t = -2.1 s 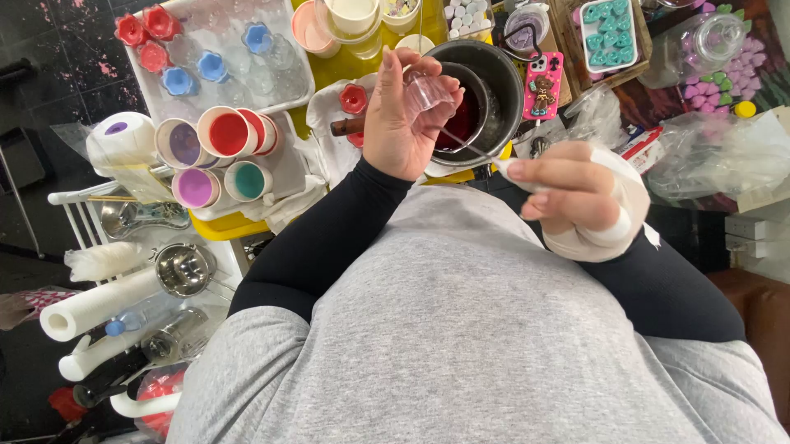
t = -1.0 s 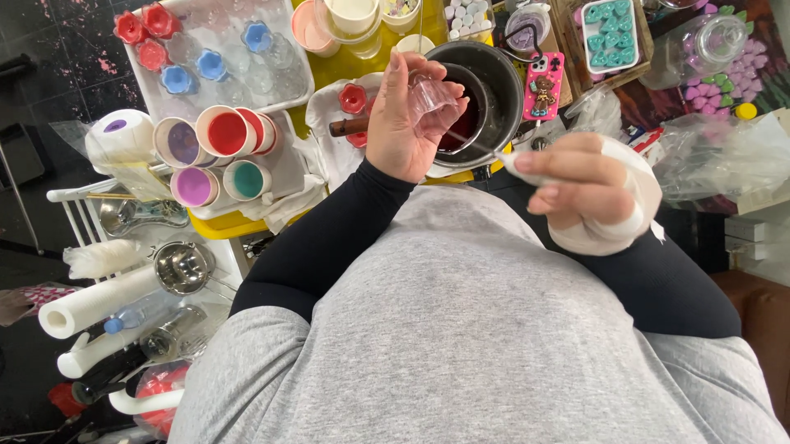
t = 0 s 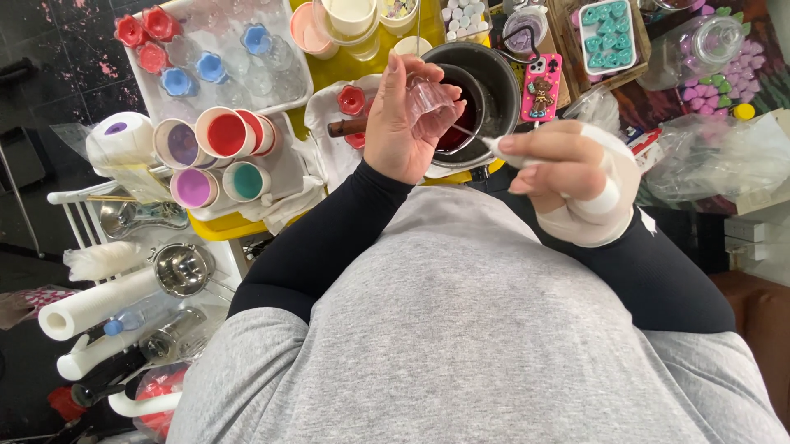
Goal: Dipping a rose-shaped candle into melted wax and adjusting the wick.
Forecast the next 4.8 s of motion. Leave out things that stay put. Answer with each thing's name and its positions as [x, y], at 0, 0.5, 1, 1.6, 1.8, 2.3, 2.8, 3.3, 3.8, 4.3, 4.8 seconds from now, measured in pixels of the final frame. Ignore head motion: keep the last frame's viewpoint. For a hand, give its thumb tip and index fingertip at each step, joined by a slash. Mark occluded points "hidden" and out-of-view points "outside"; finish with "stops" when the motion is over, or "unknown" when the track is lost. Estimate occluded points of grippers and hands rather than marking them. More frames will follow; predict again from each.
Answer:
empty clear glass cup: [428, 106] [426, 106] [421, 106] [424, 107] [423, 110] [425, 113] [423, 115] [424, 118] [424, 120] [422, 121] [383, 134]
metal spatula with white wrapped handle: [494, 146] [494, 156] [497, 166] [485, 146] [465, 161] [464, 162] [464, 175] [467, 171] [472, 166] [480, 178] [507, 147]
left hand: [388, 60]/[420, 71] [386, 61]/[417, 70] [379, 62]/[411, 70] [388, 58]/[419, 59] [387, 61]/[419, 64] [390, 65]/[422, 72] [391, 65]/[422, 76] [393, 68]/[425, 80] [391, 70]/[423, 81] [391, 70]/[422, 83] [340, 106]/[378, 103]
right hand: [511, 167]/[536, 170] [503, 187]/[536, 182] [518, 187]/[550, 187] [490, 185]/[520, 177] [465, 211]/[485, 201] [470, 213]/[487, 203] [475, 223]/[485, 215] [477, 222]/[490, 211] [478, 209]/[495, 202] [491, 226]/[508, 210] [511, 147]/[517, 145]

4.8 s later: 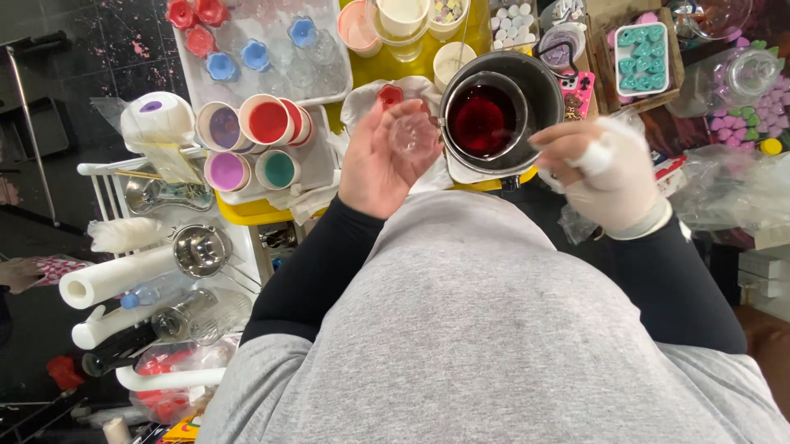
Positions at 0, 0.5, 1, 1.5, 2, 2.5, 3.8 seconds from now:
empty clear glass cup: [415, 136] [394, 164] [268, 105] outside hidden hidden hidden
metal spatula with white wrapped handle: [538, 160] [491, 128] [450, 119] [476, 101] [484, 101] [488, 110] [515, 165]
flower-shaped glass with red wax: [379, 133] [379, 133] [379, 133] [379, 133] [379, 133] [379, 133] [372, 155]
left hand: [376, 104]/[413, 105] [391, 193]/[397, 137] [293, 131]/[274, 81] outside [326, 16]/outside outside [383, 164]/[363, 142]
right hand: [542, 160]/[549, 159] [490, 138]/[492, 129] [452, 139]/[453, 131] [482, 120]/[489, 114] [488, 119]/[493, 111] [487, 132]/[494, 119] [515, 178]/[520, 162]

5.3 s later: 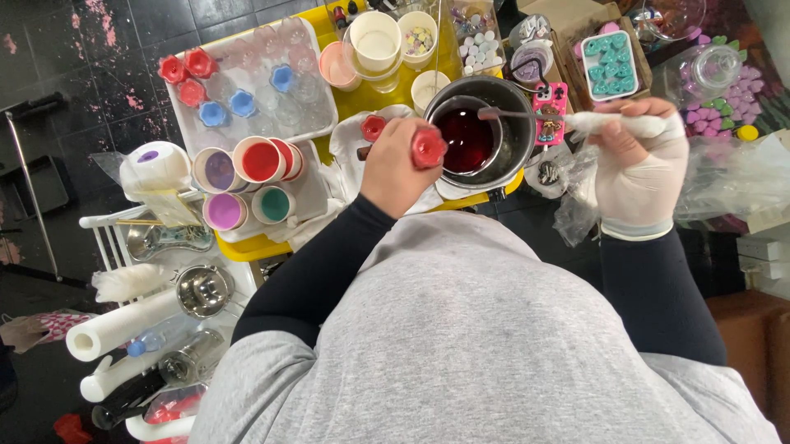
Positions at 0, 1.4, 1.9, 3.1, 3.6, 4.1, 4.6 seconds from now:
metal spatula with white wrapped handle: [565, 120] [483, 194] [508, 162] [534, 168] [527, 156] [522, 180] [520, 155]
flower-shaped glass with red wax: [427, 147] [454, 201] [455, 204] [464, 199] [461, 183] [460, 207] [453, 178]
left hand: [440, 159]/[429, 130] [457, 227]/[473, 190] [458, 237]/[479, 211] [472, 226]/[485, 195] [485, 194]/[475, 163] [471, 229]/[479, 204] [481, 189]/[467, 162]
right hand: [614, 123]/[630, 116] [518, 203]/[505, 204] [509, 193]/[509, 173] [554, 200]/[552, 173] [540, 184]/[551, 154] [539, 205]/[547, 182] [542, 174]/[557, 159]

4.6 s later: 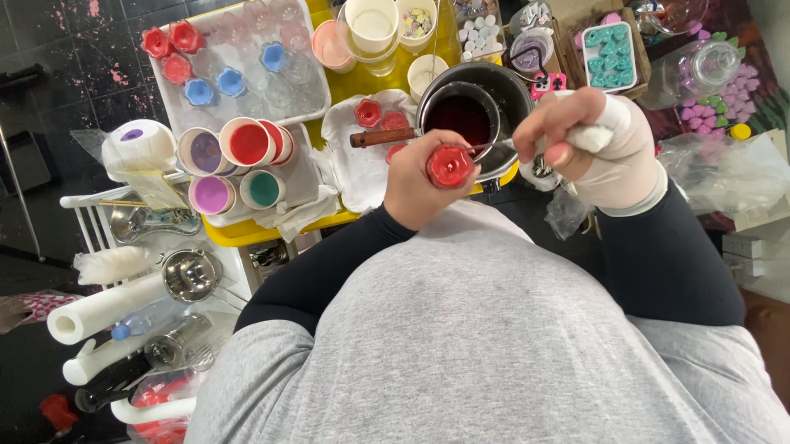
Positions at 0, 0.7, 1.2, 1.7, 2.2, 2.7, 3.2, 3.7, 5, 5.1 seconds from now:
metal spatula with white wrapped handle: [518, 142] [512, 149] [506, 148] [506, 122] [515, 112] [529, 110] [497, 114] [503, 100] [499, 109] [490, 109]
flower-shaped glass with red wax: [449, 166] [444, 175] [431, 153] [434, 132] [451, 106] [430, 104] [395, 141] [383, 156] [387, 162] [385, 162]
red rose-shaped wax piece: hidden hidden hidden hidden hidden [463, 103] [459, 116] [458, 120] [446, 98] [443, 98]
left hand: [478, 178]/[465, 150] [466, 193]/[462, 163] [455, 154]/[439, 134] [448, 140]/[434, 111] [458, 113]/[450, 80] [431, 111]/[433, 79] [421, 133]/[397, 114] [416, 148]/[390, 129] [417, 158]/[392, 139] [416, 158]/[391, 139]
right hand: [541, 162]/[556, 148] [532, 174]/[535, 153] [517, 150]/[529, 147] [560, 80]/[551, 86] [569, 86]/[560, 92] [589, 83]/[573, 88] [492, 130]/[507, 121] [512, 102]/[521, 93] [511, 120]/[521, 114] [499, 122]/[509, 116]

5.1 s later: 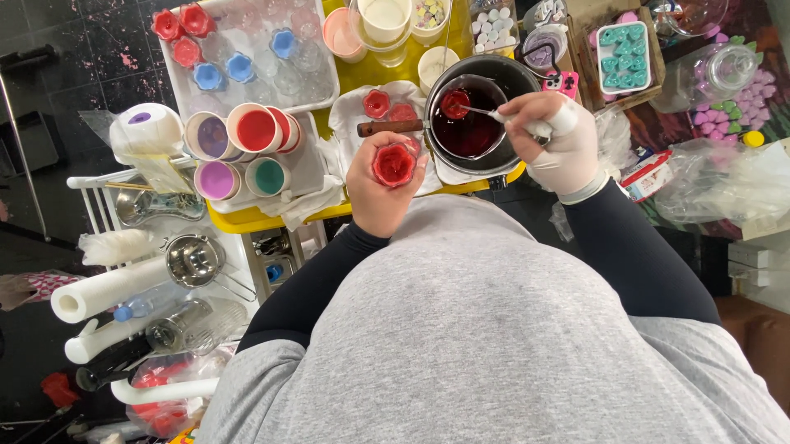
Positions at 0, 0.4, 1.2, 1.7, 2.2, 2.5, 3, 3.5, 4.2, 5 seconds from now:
metal spatula with white wrapped handle: [500, 116] [522, 103] [510, 93] [507, 101] [503, 97] [509, 101] [541, 102] [556, 139] [545, 112] [551, 101]
red rose-shaped wax piece: [456, 105] [464, 113] [453, 121] [451, 140] [459, 136] [472, 128] [455, 108] stops
right hand: [509, 129]/[519, 123] [539, 103]/[550, 100] [529, 86]/[540, 63] [521, 88]/[531, 74] [516, 85]/[524, 74] [525, 88]/[529, 76] [567, 104]/[583, 95] [586, 151]/[606, 142] [571, 92]/[589, 92] [582, 72]/[603, 71]

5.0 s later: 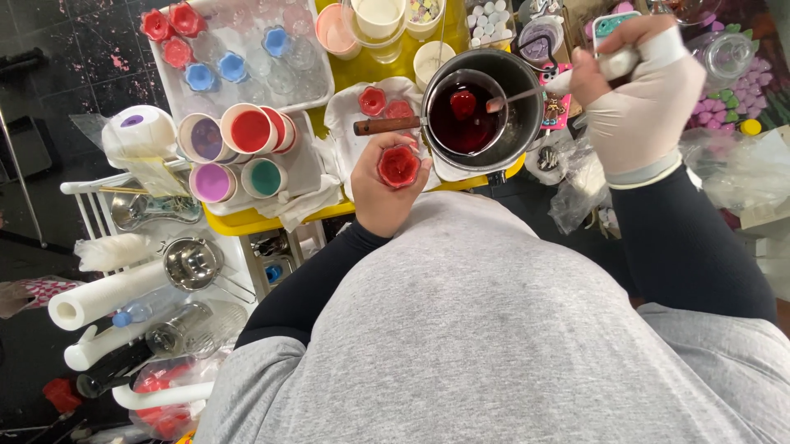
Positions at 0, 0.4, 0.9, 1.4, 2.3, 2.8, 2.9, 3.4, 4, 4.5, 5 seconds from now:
metal spatula with white wrapped handle: [552, 86] [575, 69] [499, 167] [491, 183] [486, 181] [482, 185] [482, 182] [503, 136] [510, 122] [526, 102] [544, 87]
flower-shaped glass with red wax: [399, 166] [401, 160] [437, 145] [427, 139] [430, 140] [430, 148] [432, 149] [453, 178] [446, 163] [446, 134] [450, 107]
left hand: [429, 163]/[406, 141] [432, 157]/[407, 136] [465, 149]/[448, 121] [465, 150]/[445, 123] [466, 157]/[447, 126] [457, 162]/[446, 132] [459, 164]/[449, 134] [470, 198]/[470, 160] [469, 180]/[460, 146] [462, 143]/[448, 112] [445, 91]/[451, 80]
right hand: [583, 55]/[605, 53] [621, 55]/[642, 47] [512, 181]/[548, 170] [497, 243]/[524, 210] [484, 235]/[510, 218] [478, 239]/[506, 215] [481, 237]/[507, 210] [506, 133]/[524, 112] [538, 75]/[548, 83] [583, 52]/[572, 68] [604, 47]/[596, 62]

